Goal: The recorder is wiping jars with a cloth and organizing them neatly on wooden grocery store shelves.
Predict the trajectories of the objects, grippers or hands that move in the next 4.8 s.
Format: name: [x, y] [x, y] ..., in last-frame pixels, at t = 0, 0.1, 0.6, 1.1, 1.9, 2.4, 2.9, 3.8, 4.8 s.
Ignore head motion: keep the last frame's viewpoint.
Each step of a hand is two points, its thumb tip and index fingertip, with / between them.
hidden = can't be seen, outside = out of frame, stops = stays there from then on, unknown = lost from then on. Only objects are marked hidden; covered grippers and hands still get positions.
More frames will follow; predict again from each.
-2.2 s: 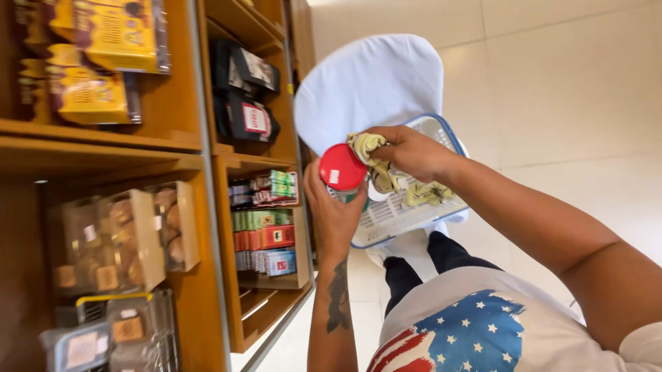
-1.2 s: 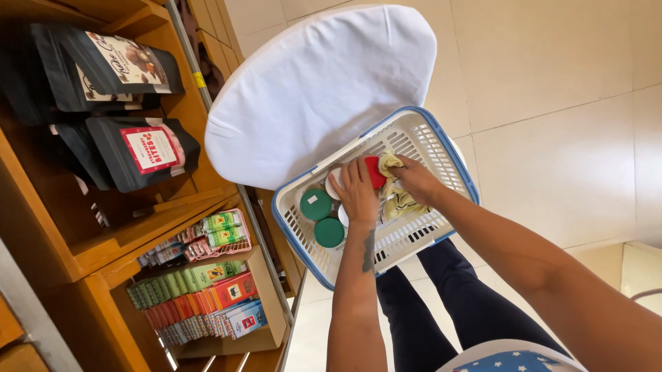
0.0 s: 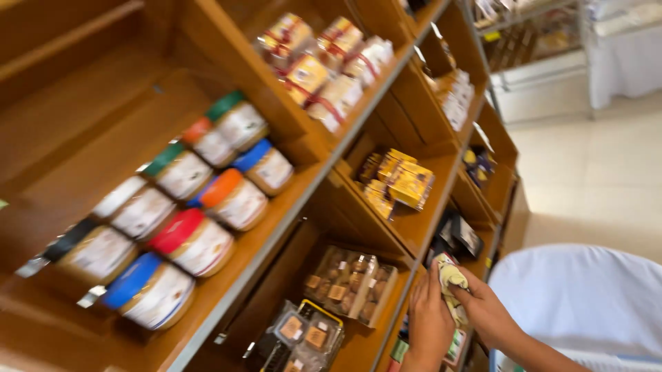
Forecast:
yellow striped cloth: [451, 283] [422, 265] [317, 177] [287, 160] [291, 164] [423, 219] outside outside outside
green-lidded jar: [238, 120] [238, 120] [238, 120] [238, 120] [235, 114] [380, 220] [530, 367] outside hidden
left hand: [440, 298]/[434, 263] [414, 282]/[404, 246] [301, 197]/[294, 159] [250, 129]/[204, 105] [261, 123]/[200, 95] [399, 238]/[350, 201] outside/[511, 336] outside outside/[522, 365]
right hand: [454, 291]/[446, 268] [425, 271]/[417, 249] [313, 185]/[305, 157] [285, 160]/[278, 138] [295, 158]/[289, 137] [420, 219]/[418, 196] outside/[555, 351] outside outside

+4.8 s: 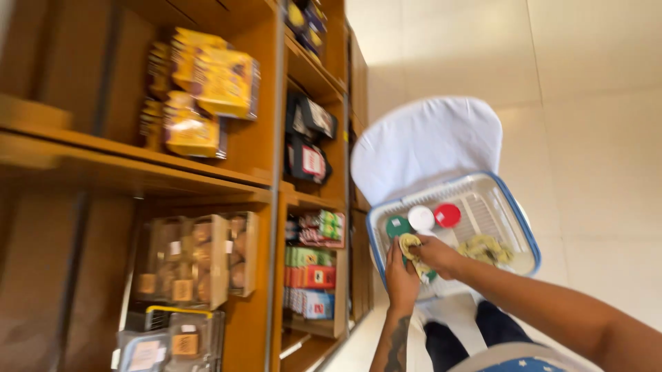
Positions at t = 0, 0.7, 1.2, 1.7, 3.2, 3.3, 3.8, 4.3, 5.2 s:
yellow striped cloth: [413, 253] [194, 333] outside outside [465, 276] [473, 265] [500, 221] [485, 201] [381, 215]
blue-lidded jar: outside outside outside outside [448, 280] [454, 270] [487, 226] [472, 205] [476, 198]
left hand: [410, 265]/[397, 238] outside unknown
right hand: [411, 251]/[402, 246] [213, 312]/[160, 284] outside outside [458, 269]/[453, 260] [464, 260]/[459, 250] [492, 220]/[495, 208] [479, 201]/[484, 190] [387, 223]/[370, 204]

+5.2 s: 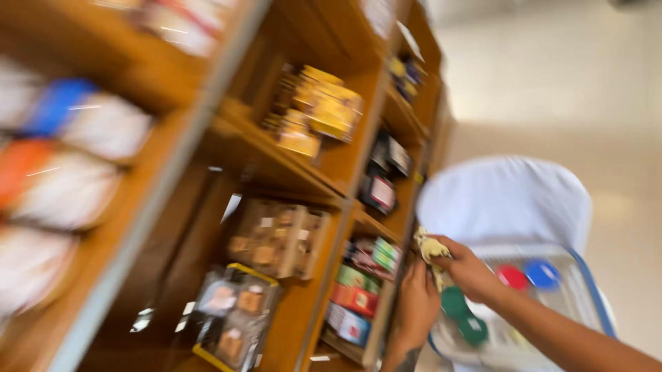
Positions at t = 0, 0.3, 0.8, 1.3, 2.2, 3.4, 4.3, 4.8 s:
yellow striped cloth: [431, 252] [326, 251] [96, 305] [90, 282] [355, 298] [531, 308] [549, 304] [559, 319]
red-lidded jar: [26, 271] [26, 271] [26, 271] [13, 243] [303, 325] [513, 321] [517, 297] [514, 296]
left hand: [429, 277]/[427, 251] [328, 299]/[318, 265] [21, 355]/outside [64, 229]/outside [337, 334]/[259, 320] [518, 340]/[505, 298] [511, 302]/[510, 280] [511, 307]/[504, 278]
right hand: [435, 261]/[423, 240] [336, 267]/[311, 234] [103, 315]/[37, 276] [88, 284]/[47, 237] [357, 296]/[324, 262] [534, 322]/[516, 305] [548, 319]/[529, 294] [568, 344]/[559, 335]

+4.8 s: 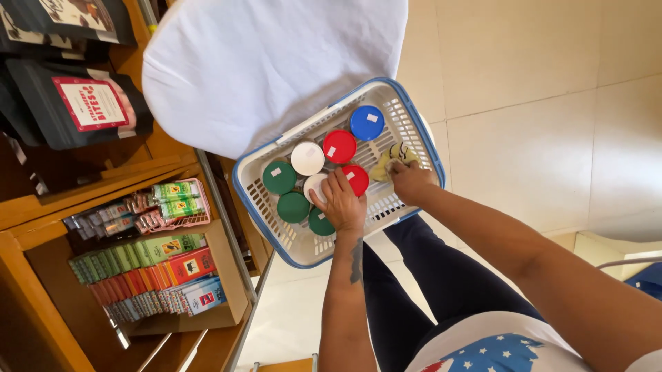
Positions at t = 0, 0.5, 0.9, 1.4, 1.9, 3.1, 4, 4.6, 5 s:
yellow striped cloth: [391, 163] [385, 174] [349, 222] outside hidden hidden [375, 265] [333, 223] [353, 231]
orange-lidded jar: hidden hidden hidden hidden hidden hidden [348, 285] [310, 226] [306, 236]
left hand: [354, 190]/[338, 168] [362, 204]/[341, 176] [352, 240]/[326, 216] unknown
right hand: [404, 185]/[395, 177] [397, 192]/[381, 178] [350, 217]/[332, 200] outside unknown

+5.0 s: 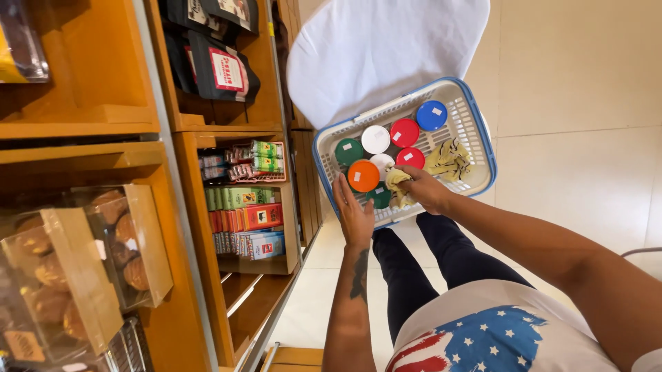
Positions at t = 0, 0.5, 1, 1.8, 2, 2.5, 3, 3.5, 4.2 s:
yellow striped cloth: [398, 185] [374, 187] [225, 225] hidden hidden hidden [384, 217] [431, 162] [407, 149]
blue-lidded jar: hidden hidden hidden hidden hidden hidden [314, 270] [413, 164] [381, 147]
left hand: [373, 200]/[342, 173] [367, 204]/[356, 177] [234, 288]/[187, 250] unknown
right hand: [399, 183]/[390, 166] [370, 181]/[359, 165] [237, 216]/[188, 186] unknown

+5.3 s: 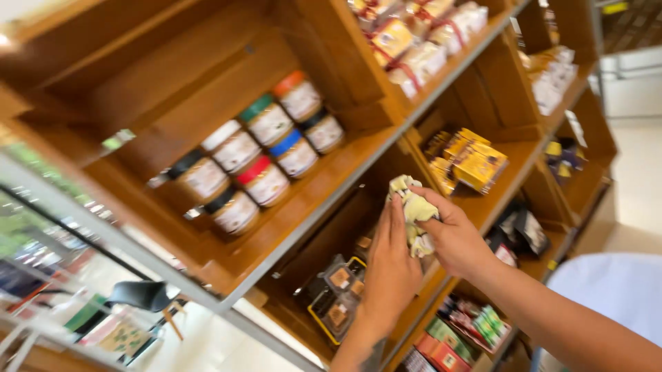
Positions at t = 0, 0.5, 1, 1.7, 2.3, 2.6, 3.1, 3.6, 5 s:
yellow striped cloth: [414, 213] [298, 164] [262, 180] [280, 179] [515, 331] outside outside outside [510, 246]
black-lidded jar: [199, 176] [199, 176] [194, 174] [206, 169] [483, 311] outside outside outside outside
left hand: [406, 254]/[398, 199] [278, 188]/[266, 142] [228, 174]/[170, 171] [249, 177]/[154, 166] [501, 348]/[458, 294] outside outside outside [493, 278]/[499, 243]
right hand: [419, 224]/[409, 191] [301, 175]/[289, 139] [265, 183]/[257, 150] [286, 182]/[285, 147] [518, 325]/[498, 301] outside outside outside [502, 269]/[501, 235]

